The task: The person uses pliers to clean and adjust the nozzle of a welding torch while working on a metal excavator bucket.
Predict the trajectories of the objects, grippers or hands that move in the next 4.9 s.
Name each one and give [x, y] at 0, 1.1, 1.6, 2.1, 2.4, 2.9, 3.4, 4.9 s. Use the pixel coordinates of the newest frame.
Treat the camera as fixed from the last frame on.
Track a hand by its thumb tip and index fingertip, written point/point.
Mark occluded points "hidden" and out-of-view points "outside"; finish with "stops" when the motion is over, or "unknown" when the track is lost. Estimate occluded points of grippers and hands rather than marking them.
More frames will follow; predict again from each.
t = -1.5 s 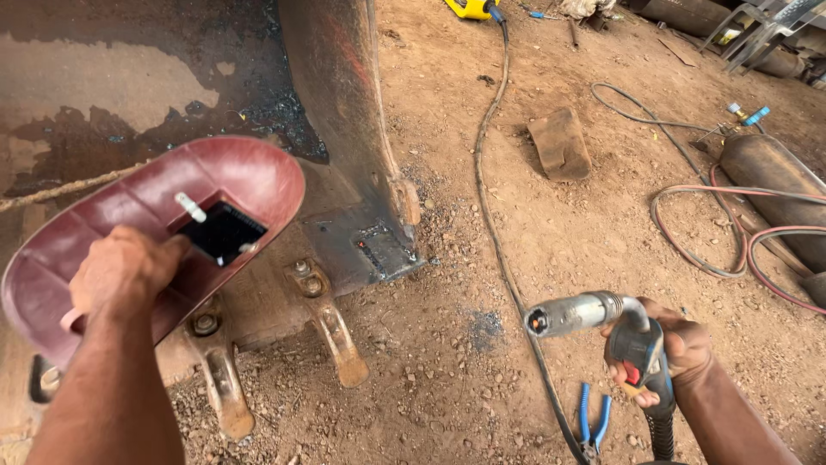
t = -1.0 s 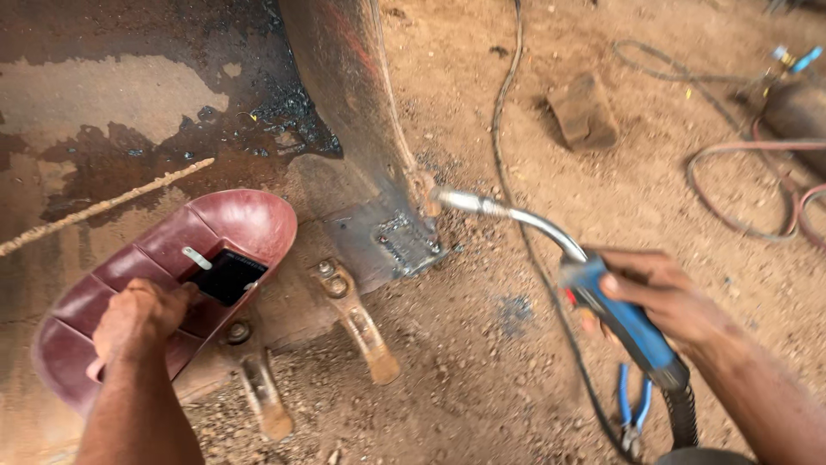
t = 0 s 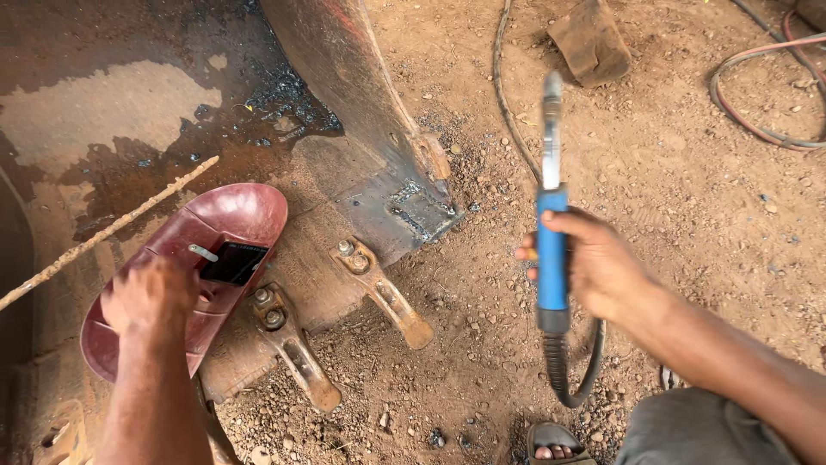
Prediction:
maroon handheld welding shield: [187, 274] hidden [170, 283] stops
blue-handled welding torch: [551, 209] hidden [385, 322] [359, 316] [358, 322] [355, 335] [367, 349] [386, 363]
blue-handled pliers: [675, 342] [675, 342] [648, 325] [656, 330] [628, 292] [551, 261] [560, 225] [601, 218]
metal torch nozzle: [552, 98] hidden [439, 199] [399, 190] [396, 195] [402, 204] [433, 235] [483, 256]
right hand: [542, 220]/[533, 211] [662, 325]/[651, 322] [653, 322]/[631, 308] [678, 343]/[664, 335] [624, 322]/[598, 307] [539, 293]/[531, 289] [555, 265]/[548, 252] [586, 235]/[574, 186]

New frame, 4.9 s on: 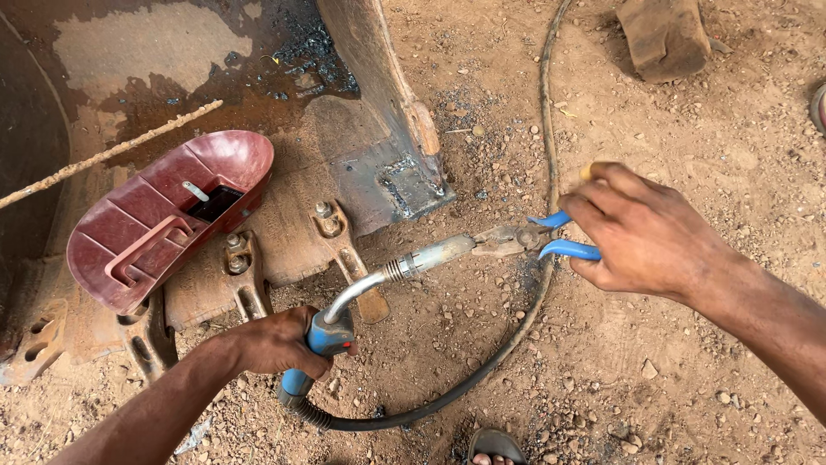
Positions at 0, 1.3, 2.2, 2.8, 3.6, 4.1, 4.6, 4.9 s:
blue-handled welding torch: [330, 333] [271, 304] [273, 341] [275, 348] [289, 370] [289, 371] [295, 255] [291, 257]
blue-handled pliers: [547, 236] [462, 351] [484, 277] [469, 280] [453, 297] [451, 298] [424, 155] [404, 162]
metal torch nozzle: [444, 252] [401, 306] [411, 326] stops
left hand: [324, 383]/[343, 352] [294, 358]/[301, 333] [289, 399]/[303, 362] [290, 406]/[304, 370] [290, 441]/[314, 405] [288, 437]/[313, 401] [311, 313]/[326, 281] [306, 307]/[322, 278]
right hand: [573, 254]/[570, 194] [463, 367]/[466, 370] [479, 309]/[441, 291] [461, 310]/[431, 270] [478, 275]/[437, 217] [475, 282]/[436, 239] [449, 182]/[445, 161] [423, 180]/[423, 166]

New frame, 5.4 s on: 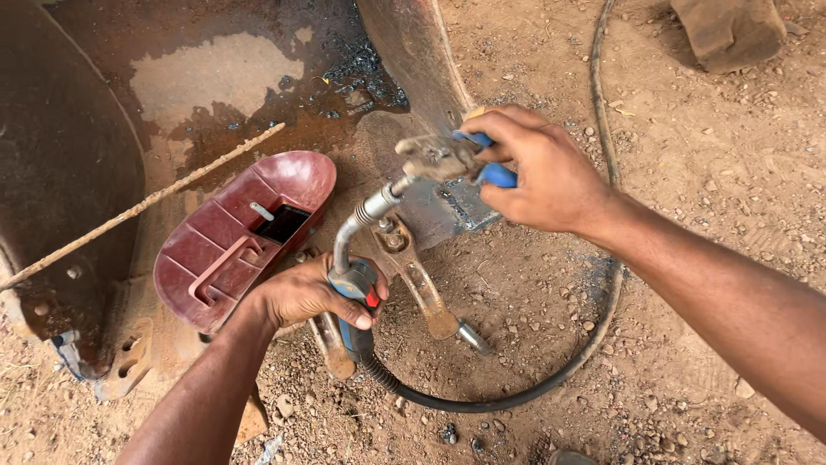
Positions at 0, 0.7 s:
blue-handled pliers: [472, 160] [470, 188]
right hand: [487, 186]/[466, 149] [501, 194]/[445, 127]

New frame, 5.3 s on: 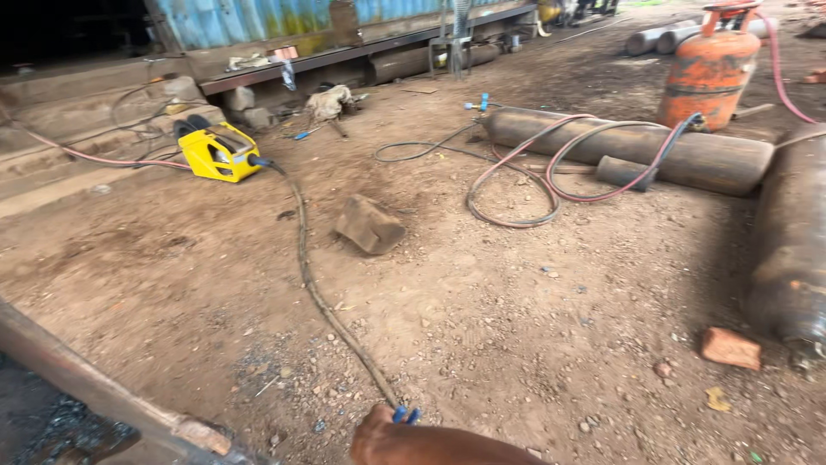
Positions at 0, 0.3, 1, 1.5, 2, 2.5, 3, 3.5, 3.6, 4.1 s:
blue-handled pliers: [405, 416] [414, 420] outside outside outside [274, 446] [267, 442] [272, 445] [277, 446] [298, 452]
right hand: [403, 460]/[403, 443] [411, 458]/[407, 439] outside outside outside outside outside outside outside outside/[307, 464]

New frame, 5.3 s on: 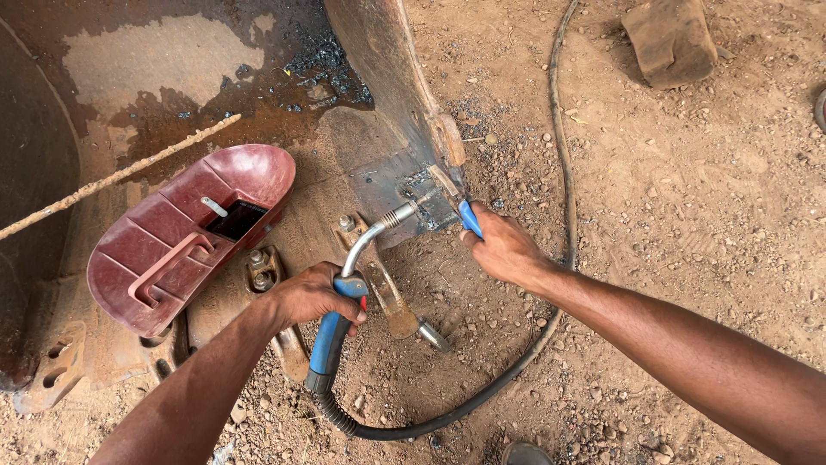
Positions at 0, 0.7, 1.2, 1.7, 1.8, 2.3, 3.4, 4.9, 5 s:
blue-handled welding torch: [348, 287] [353, 303] [357, 301] [353, 313] [353, 313] [353, 313] [353, 313] [346, 293] [343, 295]
blue-handled pliers: [467, 216] [463, 237] [462, 241] [459, 242] [460, 240] [453, 240] [450, 241] [443, 235] [443, 232]
left hand: [362, 319]/[358, 302] [366, 325]/[347, 298] [362, 323]/[337, 303] [514, 312]/[493, 309] [515, 311]/[501, 299] [505, 299]/[499, 294] [493, 278]/[499, 294] [388, 281]/[340, 260] [385, 307]/[336, 277]
right hand: [468, 236]/[471, 224] [460, 252]/[464, 246] [462, 259]/[469, 259] [455, 262]/[465, 277] [454, 260]/[466, 278] [449, 258]/[461, 276] [443, 258]/[463, 272] [450, 257]/[456, 261] [450, 255]/[454, 256]

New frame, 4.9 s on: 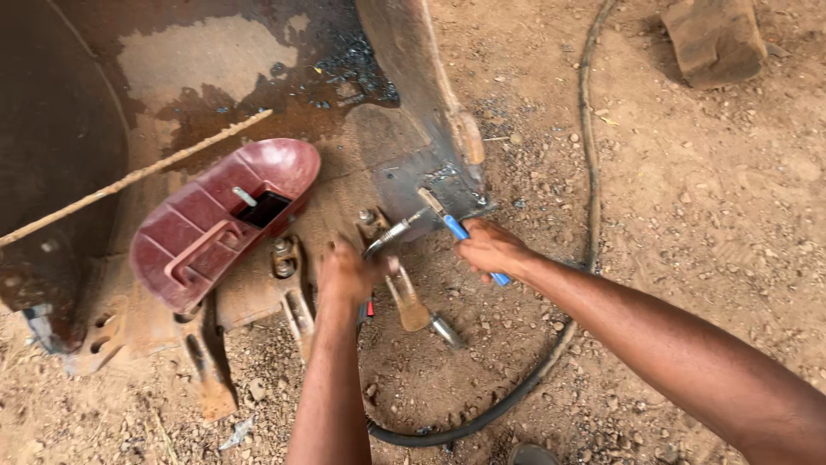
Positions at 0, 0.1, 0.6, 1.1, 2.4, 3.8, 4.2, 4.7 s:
blue-handled pliers: [456, 227] [455, 224] [467, 229] [480, 238] [473, 237] [488, 238] [488, 246] [490, 250]
left hand: [397, 268]/[354, 246] [394, 294]/[350, 263] [363, 298]/[350, 286] [377, 306]/[351, 289] [379, 308]/[352, 286] [380, 308]/[351, 284] [376, 303]/[345, 290] [364, 303]/[337, 284]
right hand: [461, 249]/[467, 254] [461, 247]/[465, 249] [466, 240]/[470, 247] [480, 250]/[479, 254] [478, 253]/[479, 251] [491, 247]/[486, 248] [491, 255]/[480, 259] [495, 264]/[491, 266]

